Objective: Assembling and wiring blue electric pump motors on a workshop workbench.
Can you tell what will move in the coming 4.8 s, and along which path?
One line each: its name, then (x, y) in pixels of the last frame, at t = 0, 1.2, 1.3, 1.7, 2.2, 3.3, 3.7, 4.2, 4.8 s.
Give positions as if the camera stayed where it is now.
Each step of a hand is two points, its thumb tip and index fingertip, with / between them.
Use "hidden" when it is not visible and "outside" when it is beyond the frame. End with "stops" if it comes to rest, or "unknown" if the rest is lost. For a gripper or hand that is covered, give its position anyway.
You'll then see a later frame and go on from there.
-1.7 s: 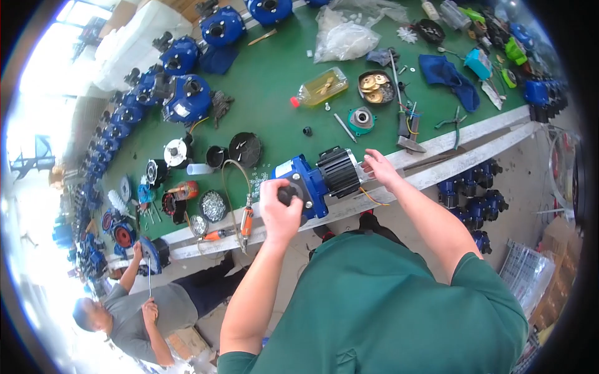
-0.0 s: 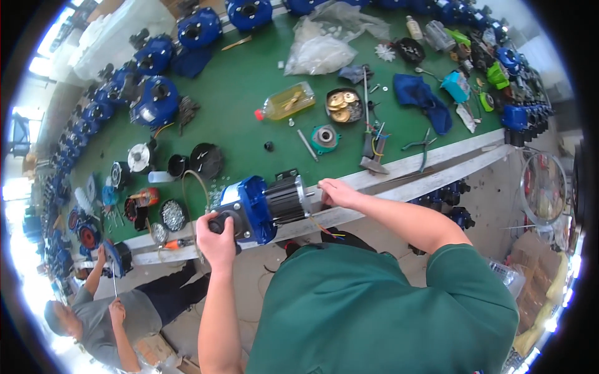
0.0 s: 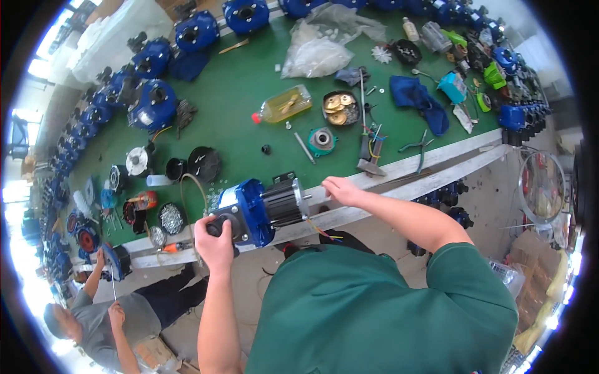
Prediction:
green-handled pliers: (421, 146) (414, 148) (397, 155) (327, 203) (320, 200) (319, 204) (319, 216) (319, 209) (319, 208)
left hand: (226, 223)/(213, 219) (232, 217)/(220, 211) (233, 217)/(220, 211) (233, 215)/(220, 209) (233, 215)/(220, 211) (229, 217)/(218, 213) stops
right hand: (325, 184)/(327, 190) (417, 168)/(405, 149) (393, 173)/(385, 160) (329, 223)/(323, 205) (322, 216)/(319, 206) (321, 217)/(322, 207) (315, 213)/(318, 214) (324, 222)/(324, 210) (323, 224)/(324, 213)

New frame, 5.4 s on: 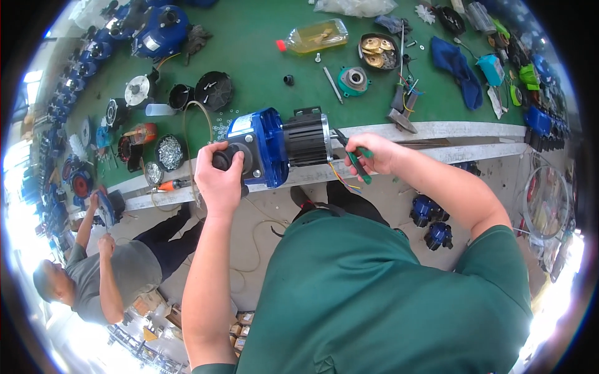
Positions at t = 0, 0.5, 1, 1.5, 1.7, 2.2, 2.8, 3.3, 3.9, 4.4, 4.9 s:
blue pump with black finned motor: (279, 145) (277, 142) (277, 141) (269, 144) (266, 143) (273, 143) (279, 146) stops
green-handled pliers: (352, 154) (344, 148) (441, 113) (442, 103) stops
large blue cloth: (457, 68) (457, 68) (457, 68) (457, 68) (457, 69) (490, 112) (415, 137) (411, 134) (412, 131) (395, 135) (399, 134)
left hand: (238, 153)/(225, 146) (237, 152)/(224, 145) (233, 152)/(222, 144) (220, 164)/(211, 154) (217, 165)/(208, 157) (226, 157)/(216, 150) (242, 145)/(229, 139) (248, 143)/(232, 136) (245, 144)/(228, 139) (242, 148)/(226, 141) (241, 149)/(226, 142)
right hand: (348, 148)/(347, 153) (346, 165)/(346, 151) (430, 123)/(436, 127) (462, 107)/(464, 107) (461, 111)/(463, 111) (517, 130)/(510, 124) (345, 124)/(345, 127) (340, 127)/(338, 124) (336, 126)/(340, 129) (335, 136)/(335, 138) (334, 135)/(333, 139)

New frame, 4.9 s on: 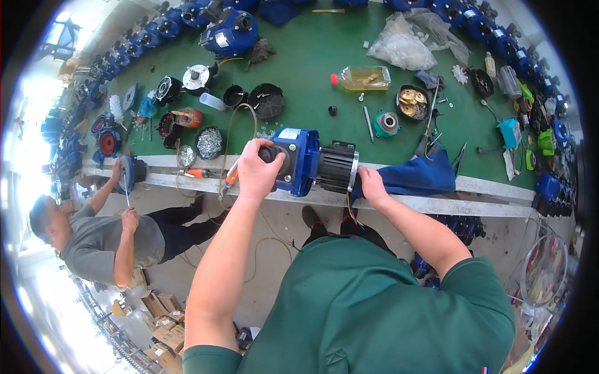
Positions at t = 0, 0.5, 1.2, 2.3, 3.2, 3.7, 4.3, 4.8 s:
right hand: (359, 169)/(357, 173) (358, 175)/(361, 172) (367, 166)/(361, 171) (414, 174)/(416, 156) (381, 170)/(369, 172) (364, 178)/(366, 166) (364, 176)/(363, 170) (363, 176)/(364, 174)

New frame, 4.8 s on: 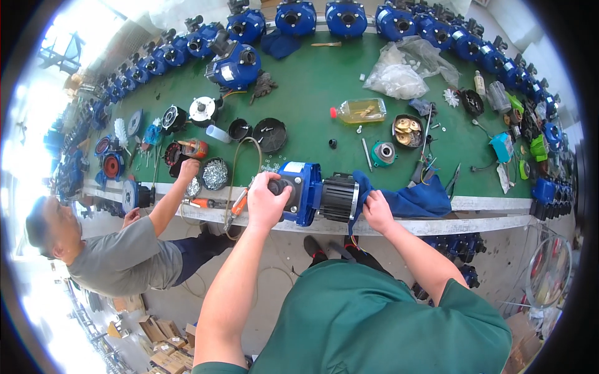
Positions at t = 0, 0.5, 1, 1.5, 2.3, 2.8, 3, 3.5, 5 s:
right hand: (364, 204)/(365, 202) (361, 198)/(355, 203) (362, 202)/(362, 201) (360, 201)/(359, 208) (360, 201)/(356, 208) (357, 204)/(356, 207) (354, 206)/(357, 203) (349, 203)/(346, 202) (349, 207)/(352, 206)

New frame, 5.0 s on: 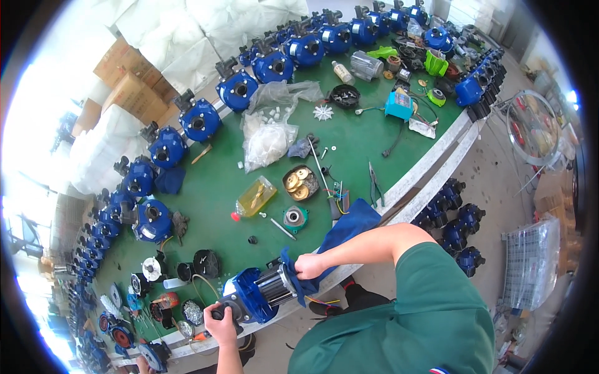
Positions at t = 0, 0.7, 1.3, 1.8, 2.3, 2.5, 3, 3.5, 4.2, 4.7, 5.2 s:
large blue cloth: (344, 231) (340, 237) (339, 239) (346, 250) (373, 212) (371, 216) (366, 214) stops
left hand: (227, 309)/(218, 307) (223, 305)/(213, 303) (226, 301)/(217, 298) (231, 300)/(221, 296) (232, 302)/(221, 298) (228, 306)/(218, 303) (232, 301)/(220, 302) (212, 319)/(212, 317) (329, 287)/(329, 283) (306, 276)/(308, 274) (314, 276)/(316, 275)
right hand: (299, 279)/(302, 275) (287, 277)/(287, 271) (287, 262)/(287, 260) (352, 213)/(358, 214) (402, 169)/(403, 167) (396, 187)/(395, 181) (411, 159)/(411, 157) (422, 152)/(421, 152) (407, 199)/(407, 200) (337, 262)/(333, 254) (313, 276)/(312, 271)

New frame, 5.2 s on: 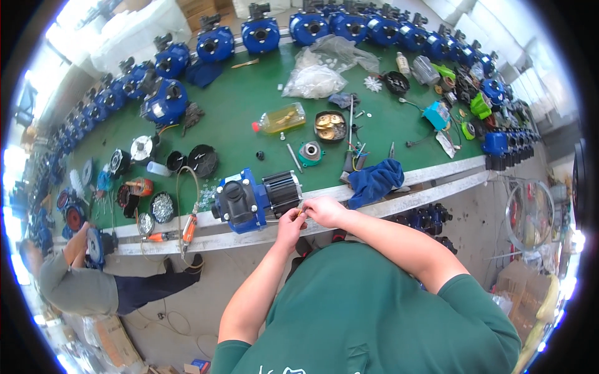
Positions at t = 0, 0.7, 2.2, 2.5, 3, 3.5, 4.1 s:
green-handled pliers: (391, 151) (391, 151) (391, 151) (397, 166) (340, 196) (301, 201) (300, 199)
large blue cloth: (375, 180) (377, 178) (371, 144) stops
left hand: (305, 213)/(306, 213) (287, 212)/(287, 208) (229, 185)/(226, 180) (227, 185)/(225, 180) (209, 199)/(205, 198) (213, 196)/(209, 196) (214, 195)/(210, 196)
right hand: (306, 212)/(305, 207) (360, 186)/(366, 182) (382, 178)/(388, 174) (389, 174)/(391, 173) (343, 219)/(334, 209) (314, 223)/(306, 212) (312, 219)/(310, 215)

